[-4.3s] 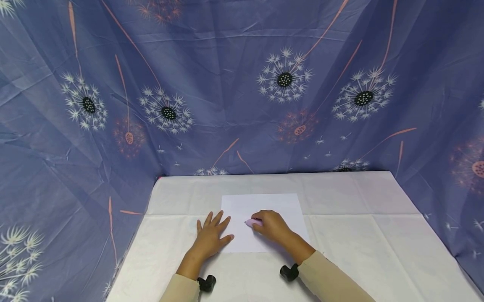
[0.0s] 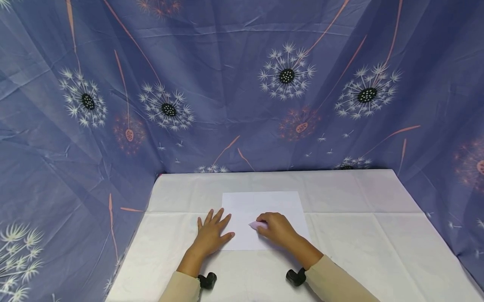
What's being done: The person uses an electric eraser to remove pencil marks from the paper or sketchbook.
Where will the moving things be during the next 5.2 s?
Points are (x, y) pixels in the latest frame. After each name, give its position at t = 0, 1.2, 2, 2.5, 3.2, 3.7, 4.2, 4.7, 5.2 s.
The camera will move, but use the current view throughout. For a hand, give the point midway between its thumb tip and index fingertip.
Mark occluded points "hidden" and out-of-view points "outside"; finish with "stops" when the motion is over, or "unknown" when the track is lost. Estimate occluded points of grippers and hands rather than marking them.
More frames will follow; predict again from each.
lavender electric eraser: (258, 225) (255, 220) (257, 219) (261, 217) (261, 218) (258, 219) (262, 218) (259, 218) (264, 216)

